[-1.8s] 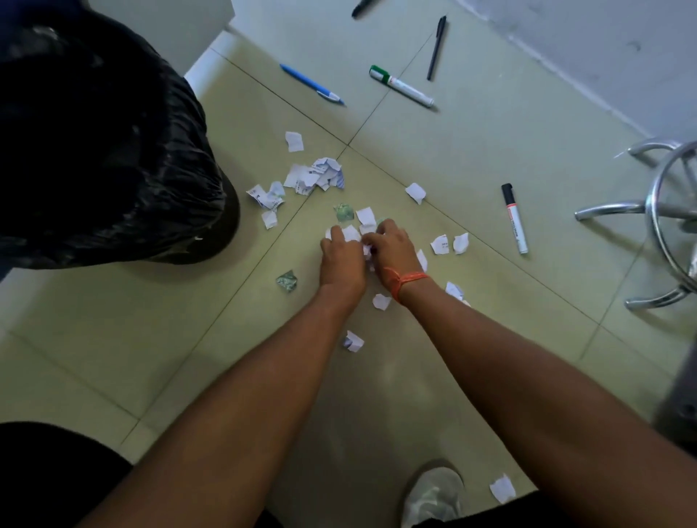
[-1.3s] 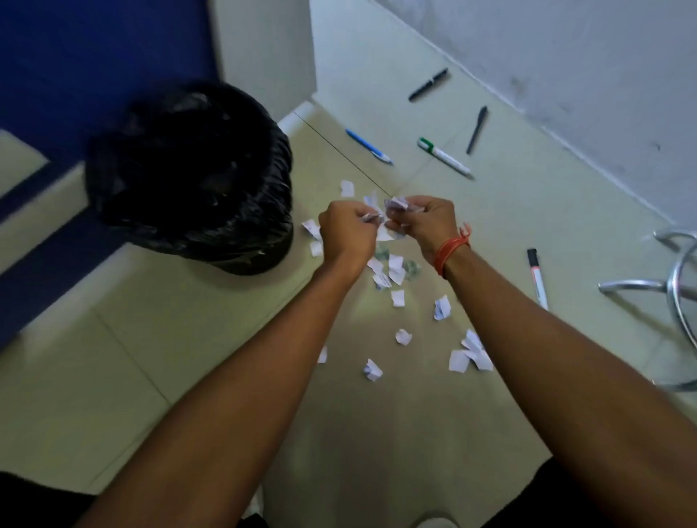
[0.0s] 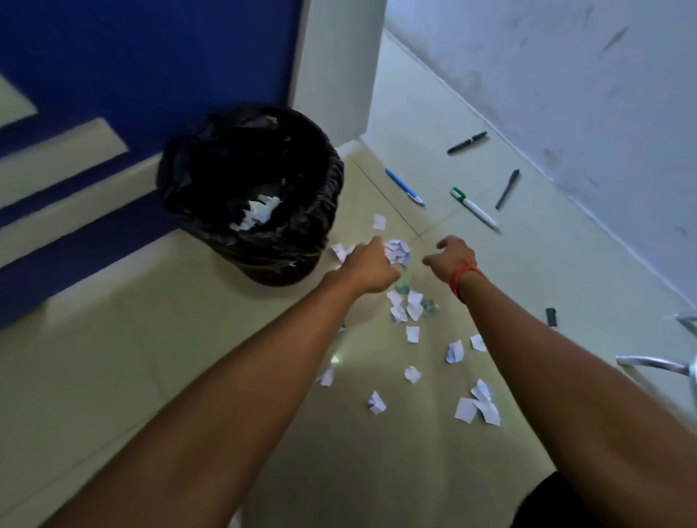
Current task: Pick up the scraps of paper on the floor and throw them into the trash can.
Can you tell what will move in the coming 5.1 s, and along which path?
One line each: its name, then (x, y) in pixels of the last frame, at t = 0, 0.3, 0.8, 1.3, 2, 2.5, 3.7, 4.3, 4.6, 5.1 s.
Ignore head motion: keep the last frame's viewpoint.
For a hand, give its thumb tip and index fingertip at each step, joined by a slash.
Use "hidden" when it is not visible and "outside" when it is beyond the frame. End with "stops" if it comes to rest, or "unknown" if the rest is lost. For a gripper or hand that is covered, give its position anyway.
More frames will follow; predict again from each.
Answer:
second bunch of paper scraps: (396, 253) (396, 253) (386, 253) (408, 325) (395, 320) (339, 156) (254, 201) (254, 201) hidden hidden
third bunch of paper scraps: (479, 405) (479, 405) (479, 405) (479, 405) (479, 405) (479, 405) (479, 405) (479, 405) (420, 369) (427, 375)
left hand: (395, 274)/(377, 249) (366, 276)/(354, 242) (376, 268)/(377, 240) (373, 368)/(366, 304) (374, 317)/(375, 321) (329, 164)/(325, 165) (346, 293)/(342, 262) (376, 371)/(358, 335) (423, 383)/(414, 360) (418, 380)/(413, 344)
right hand: (426, 262)/(437, 251) (451, 270)/(458, 258) (396, 258)/(382, 236) (400, 346)/(427, 297) (403, 328)/(399, 324) (353, 173)/(355, 160) (385, 247)/(382, 245) (485, 350)/(489, 333) (463, 368)/(452, 353) (576, 439)/(577, 429)

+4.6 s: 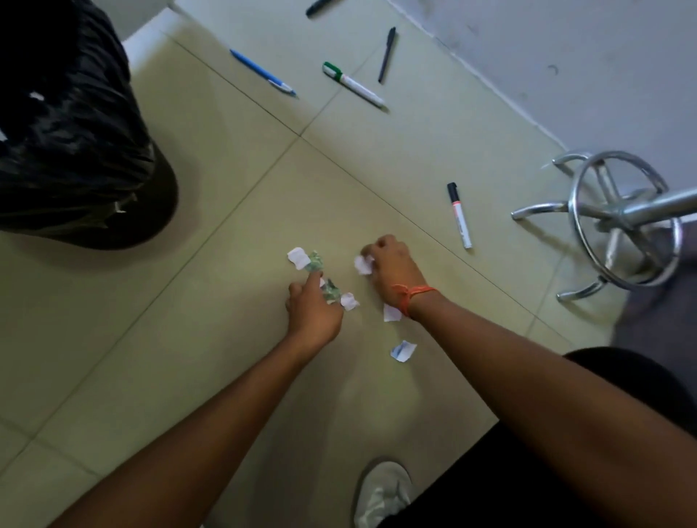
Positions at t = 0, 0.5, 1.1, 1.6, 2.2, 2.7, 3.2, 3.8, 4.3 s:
third bunch of paper scraps: (338, 285) (345, 288) (383, 295) (378, 297) (375, 301) (371, 299) (354, 253) outside (2, 112)
left hand: (340, 300)/(326, 279) (335, 298)/(322, 262) (374, 327)/(370, 281) (340, 345)/(366, 300) (343, 342)/(352, 288) (365, 307)/(365, 299) (347, 269)/(342, 264) outside outside
right hand: (379, 270)/(365, 258) (488, 299)/(487, 289) (461, 477)/(474, 463) (422, 390)/(428, 378) (384, 340)/(415, 284) (368, 309)/(371, 295) (370, 277)/(375, 273) (26, 81)/(34, 59) outside

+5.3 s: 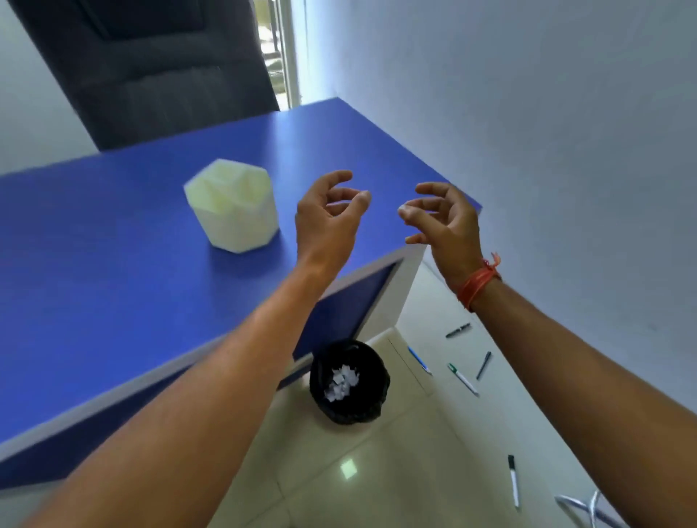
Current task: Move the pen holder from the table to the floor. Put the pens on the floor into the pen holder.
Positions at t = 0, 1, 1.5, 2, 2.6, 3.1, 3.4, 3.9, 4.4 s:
cream faceted pen holder: (233, 205) (247, 189) (452, 156) (563, 305) (476, 408) (461, 406) stops
blue and white pen: (419, 360) (419, 360) (419, 360) (419, 360) (419, 360) (419, 360) (419, 360) (432, 369) (457, 369)
white marker with black cap: (514, 480) (514, 480) (514, 480) (514, 480) (514, 480) (514, 480) (514, 480) (507, 466) (496, 404)
left hand: (364, 194)/(353, 177) (216, 146)/(202, 136) (422, 141)/(405, 128) (543, 291)/(522, 274) (458, 380)/(451, 372) (460, 361)/(452, 357) (426, 371)/(435, 361) (438, 366)/(437, 365) (459, 365)/(457, 361)
right hand: (405, 208)/(418, 192) (237, 213)/(268, 209) (440, 181)/(469, 181) (558, 328)/(584, 335) (465, 424)/(478, 427) (461, 415)/(472, 415) (507, 442)/(516, 441) (506, 449)/(511, 451) (503, 402)/(509, 400)

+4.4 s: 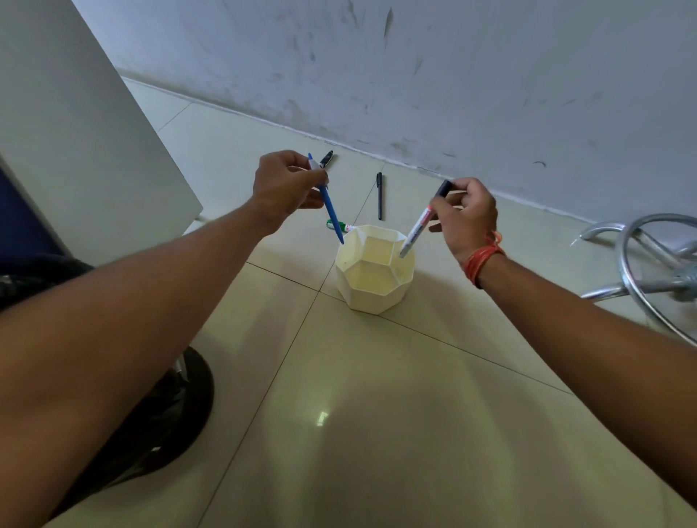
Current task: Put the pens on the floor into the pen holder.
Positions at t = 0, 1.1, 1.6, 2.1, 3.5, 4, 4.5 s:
blue and white pen: (327, 199) (343, 266) stops
white marker with black cap: (426, 219) (405, 248) stops
white marker with green cap: (339, 226) (339, 226) (355, 214) (326, 192) (359, 231) (352, 260) (389, 284)
slim black pen: (380, 196) (380, 196) (380, 196) (377, 194) (410, 201) (403, 199) (390, 216)
left hand: (324, 182)/(317, 178) (311, 202)/(314, 196) (346, 215)/(347, 206) (317, 172)/(316, 175) (344, 198)/(342, 193) (344, 232)/(344, 225) (329, 193)/(326, 191)
right hand: (436, 201)/(445, 190) (392, 204)/(393, 205) (366, 219)/(370, 220) (369, 208)/(384, 211) (389, 227)/(398, 224) (381, 226)/(392, 223) (378, 233)/(390, 229)

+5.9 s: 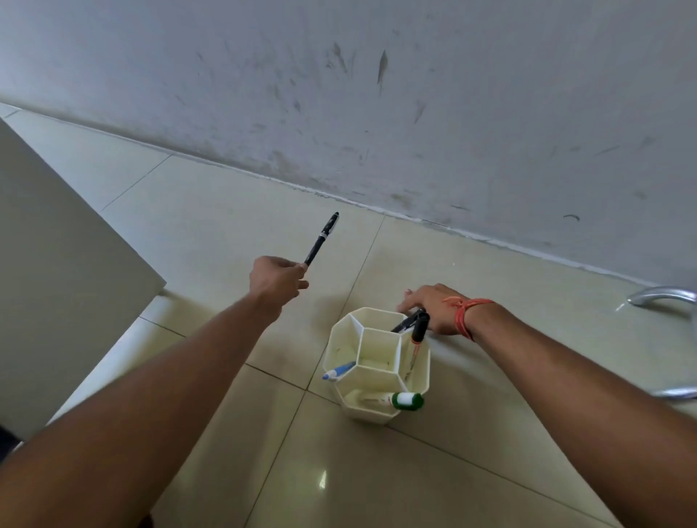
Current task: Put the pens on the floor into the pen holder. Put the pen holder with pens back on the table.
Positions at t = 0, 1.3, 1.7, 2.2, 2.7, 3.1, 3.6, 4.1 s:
cream faceted pen holder: (377, 365) (377, 365) (377, 365) (377, 365) (372, 350) (393, 270) hidden hidden
blue and white pen: (339, 371) (339, 371) (339, 371) (339, 371) (339, 371) (322, 223) hidden hidden
white marker with black cap: (416, 342) (416, 342) (416, 342) (416, 342) (416, 342) (469, 232) hidden hidden
white marker with green cap: (390, 400) (390, 400) (390, 400) (390, 400) (390, 400) (409, 291) hidden hidden
slim black pen: (407, 321) (407, 321) (407, 321) (407, 321) (407, 321) (455, 210) hidden hidden
thick black pen: (320, 241) (415, 310) (389, 342) (389, 342) (389, 342) (427, 224) hidden hidden
left hand: (302, 269)/(301, 273) (334, 339)/(328, 343) (324, 342)/(323, 347) (329, 335)/(329, 347) (317, 287)/(311, 300) (276, 209)/(257, 203) unknown
right hand: (422, 319)/(400, 314) (409, 306)/(421, 301) (430, 303)/(430, 295) (425, 362)/(435, 335) (393, 399)/(402, 375) (409, 330)/(441, 305) unknown

